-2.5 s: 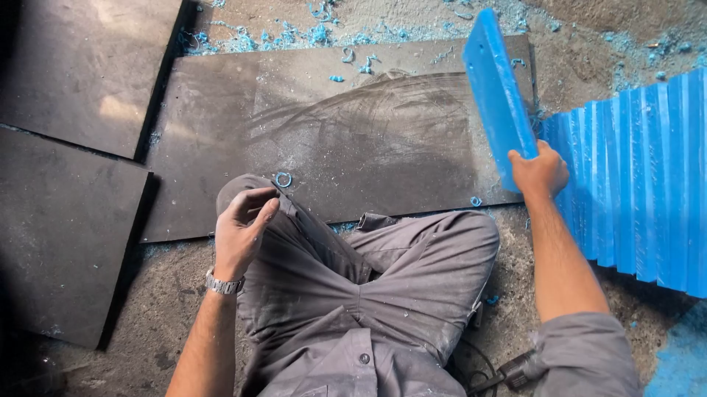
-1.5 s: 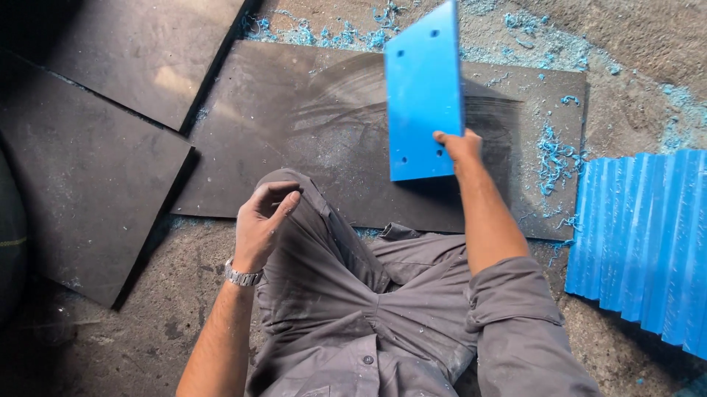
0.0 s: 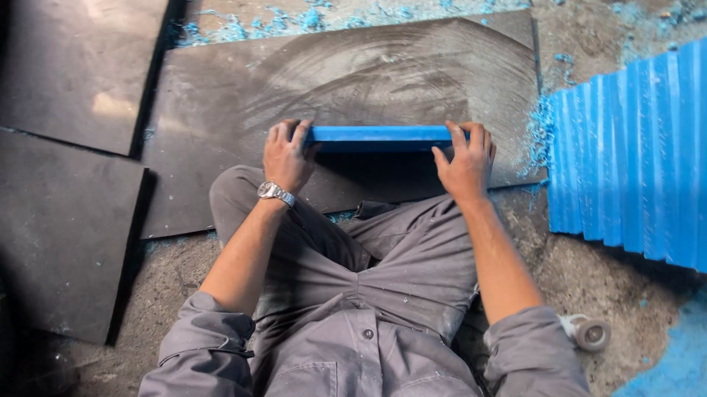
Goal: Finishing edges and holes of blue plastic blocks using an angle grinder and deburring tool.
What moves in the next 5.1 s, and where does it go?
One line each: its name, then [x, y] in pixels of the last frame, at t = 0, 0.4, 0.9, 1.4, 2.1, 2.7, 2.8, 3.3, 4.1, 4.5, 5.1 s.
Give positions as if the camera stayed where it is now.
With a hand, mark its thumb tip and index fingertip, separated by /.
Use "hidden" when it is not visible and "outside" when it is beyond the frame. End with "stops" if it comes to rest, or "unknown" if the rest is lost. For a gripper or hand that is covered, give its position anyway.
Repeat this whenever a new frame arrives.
blue plastic block with four holes: [381, 137] [352, 112] [356, 104] [379, 121] [366, 128] [372, 126] [373, 126] [372, 126] [377, 126] stops
angle grinder: [577, 332] [577, 332] [562, 321] [588, 324] [474, 173] [492, 166] [493, 166] [395, 163] [317, 160] [393, 160] [308, 161]
left hand: [318, 151]/[312, 122] [331, 127]/[319, 102] [319, 115]/[315, 93] [332, 129]/[327, 107] [311, 142]/[286, 117] [312, 142]/[295, 123] [311, 143]/[296, 124] [310, 145]/[296, 127] [302, 148]/[294, 125] [308, 144]/[292, 125] [300, 152]/[293, 122]
right hand: [431, 161]/[437, 132] [501, 302]/[520, 307] [520, 314]/[548, 346] [555, 334]/[558, 327] [461, 198]/[465, 188] [473, 190]/[503, 160] [473, 190]/[504, 159] [389, 200]/[420, 157] [333, 200]/[357, 152] [390, 192]/[418, 157] [323, 198]/[347, 150]

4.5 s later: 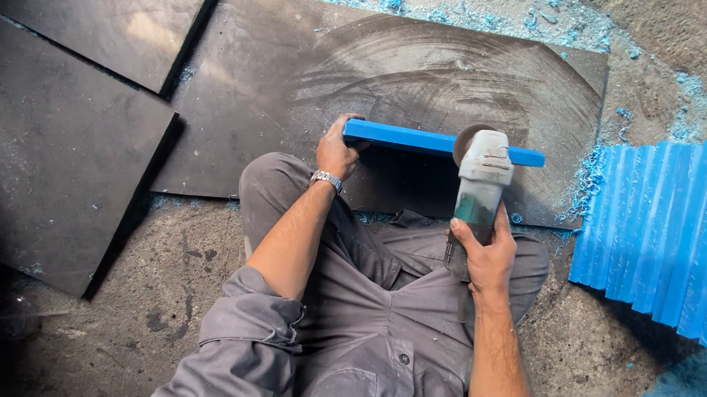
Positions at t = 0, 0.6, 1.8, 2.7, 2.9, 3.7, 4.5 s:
blue plastic block with four holes: [442, 143] [446, 143] [458, 163] [470, 156] [474, 159] [480, 142] [436, 182]
angle grinder: [478, 196] [410, 176] [573, 256] [413, 206] [467, 222] [572, 304] [542, 288]
left hand: [367, 141]/[358, 117] [354, 146]/[358, 114] [367, 160]/[384, 138] [398, 156]/[402, 134] [389, 154]/[407, 135] [465, 151]/[473, 121] [403, 194]/[398, 160]
right hand: [454, 223]/[485, 193] [391, 211]/[425, 168] [549, 277]/[555, 247] [396, 238]/[423, 198] [446, 247]/[468, 219] [556, 315]/[549, 295] [510, 306]/[523, 283]

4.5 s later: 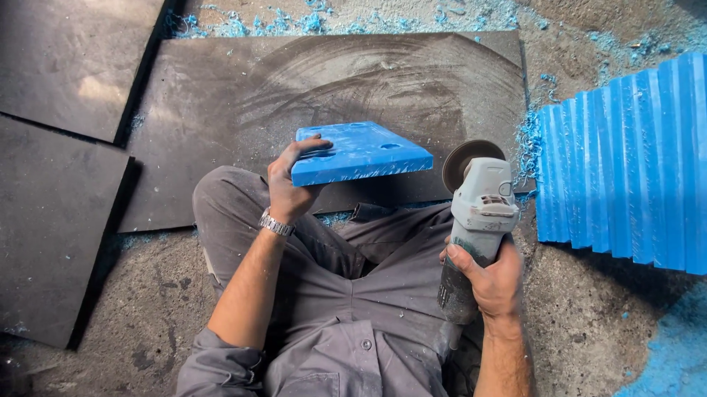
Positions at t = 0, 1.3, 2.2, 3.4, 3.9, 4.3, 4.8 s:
blue plastic block with four holes: [360, 152] [357, 145] [352, 141] [353, 138] [359, 145] stops
angle grinder: [477, 226] [452, 214] [412, 223] [383, 220] [433, 243] [364, 250] [531, 254]
left hand: [335, 171]/[319, 139] [334, 162]/[327, 152] [333, 164]/[325, 149] [335, 164]/[324, 143] [337, 171]/[330, 149] [344, 177]/[330, 155] [332, 166]/[323, 144]
right hand: [451, 249]/[463, 228] [421, 242]/[444, 217] [386, 250]/[410, 219] [362, 256]/[388, 216] [417, 280]/[421, 243] [356, 284]/[362, 245] [523, 259]/[519, 243]

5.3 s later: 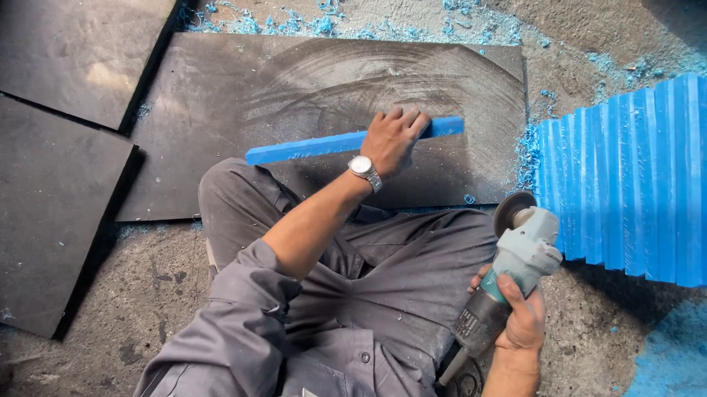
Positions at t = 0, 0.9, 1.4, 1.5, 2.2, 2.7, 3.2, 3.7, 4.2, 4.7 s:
blue plastic block with four holes: [353, 142] [380, 142] [379, 140] [376, 139] [372, 140] [370, 140] [375, 143] [405, 145] [401, 132] [401, 132]
angle grinder: [510, 273] [496, 221] [487, 193] [487, 190] [406, 177] [454, 186] [474, 194] [450, 198] [438, 189] [417, 178]
left hand: [405, 141]/[425, 116] [329, 146]/[324, 123] [324, 145]/[322, 125] [325, 145]/[322, 126] [318, 144]/[321, 126] [313, 144]/[321, 127] [317, 148]/[325, 128] [339, 151]/[338, 125] [343, 146]/[331, 128] [339, 146]/[331, 129]
right hand: [503, 279]/[498, 259] [481, 221]/[486, 216] [470, 192]/[480, 186] [468, 190]/[478, 186] [393, 188]/[415, 171] [436, 186]/[448, 181] [457, 189]/[467, 185] [435, 200]/[443, 193] [422, 193]/[432, 184] [399, 182]/[412, 172]

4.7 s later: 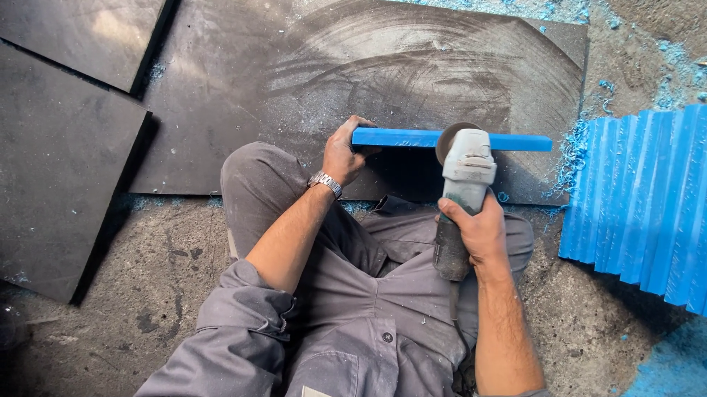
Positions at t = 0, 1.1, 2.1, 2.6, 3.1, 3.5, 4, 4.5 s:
blue plastic block with four holes: [447, 139] [451, 139] [450, 149] [455, 136] [440, 144] [470, 163] [451, 176] [448, 181]
angle grinder: [462, 196] [414, 189] [481, 209] [595, 236] [553, 279] [555, 303] [449, 298] [456, 307]
left hand: [376, 146]/[370, 126] [358, 149]/[368, 126] [363, 151]/[376, 133] [381, 143]/[379, 122] [478, 154]/[502, 128] [444, 169]/[445, 138] [417, 193]/[418, 169] [410, 199]/[415, 175]
right hand: [443, 199]/[455, 187] [392, 202]/[414, 180] [473, 209]/[470, 202] [588, 238]/[582, 223] [543, 289]/[539, 262] [537, 318]/[530, 291] [431, 339]/[438, 296] [438, 338]/[441, 296]

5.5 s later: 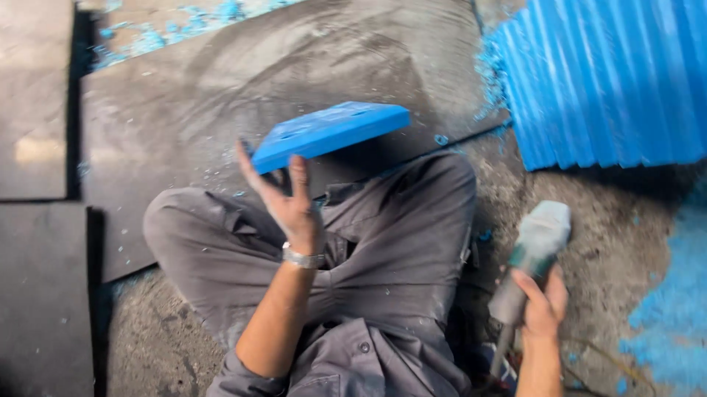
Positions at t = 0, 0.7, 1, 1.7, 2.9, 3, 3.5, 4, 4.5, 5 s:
blue plastic block with four holes: [329, 132] [334, 133] [316, 129] [336, 143] [319, 120] stops
angle grinder: [530, 260] [528, 237] [527, 239] [541, 238] hidden hidden hidden hidden hidden hidden
small deburring tool: hidden [475, 251] [475, 251] hidden [299, 152] [298, 152] [308, 169] [296, 155] [299, 144] [305, 155]
left hand: [298, 158]/[238, 141] [256, 150]/[257, 146] [268, 152]/[266, 145] [286, 139]/[271, 135] [311, 182]/[274, 140] stops
right hand: [517, 273]/[529, 253] [496, 260]/[530, 241] [494, 257]/[524, 243] [508, 236]/[509, 235] [306, 154]/[304, 149] [306, 151]/[305, 150] [311, 171]/[322, 169] [298, 153]/[306, 147] [301, 153]/[304, 144] [311, 156]/[321, 150]

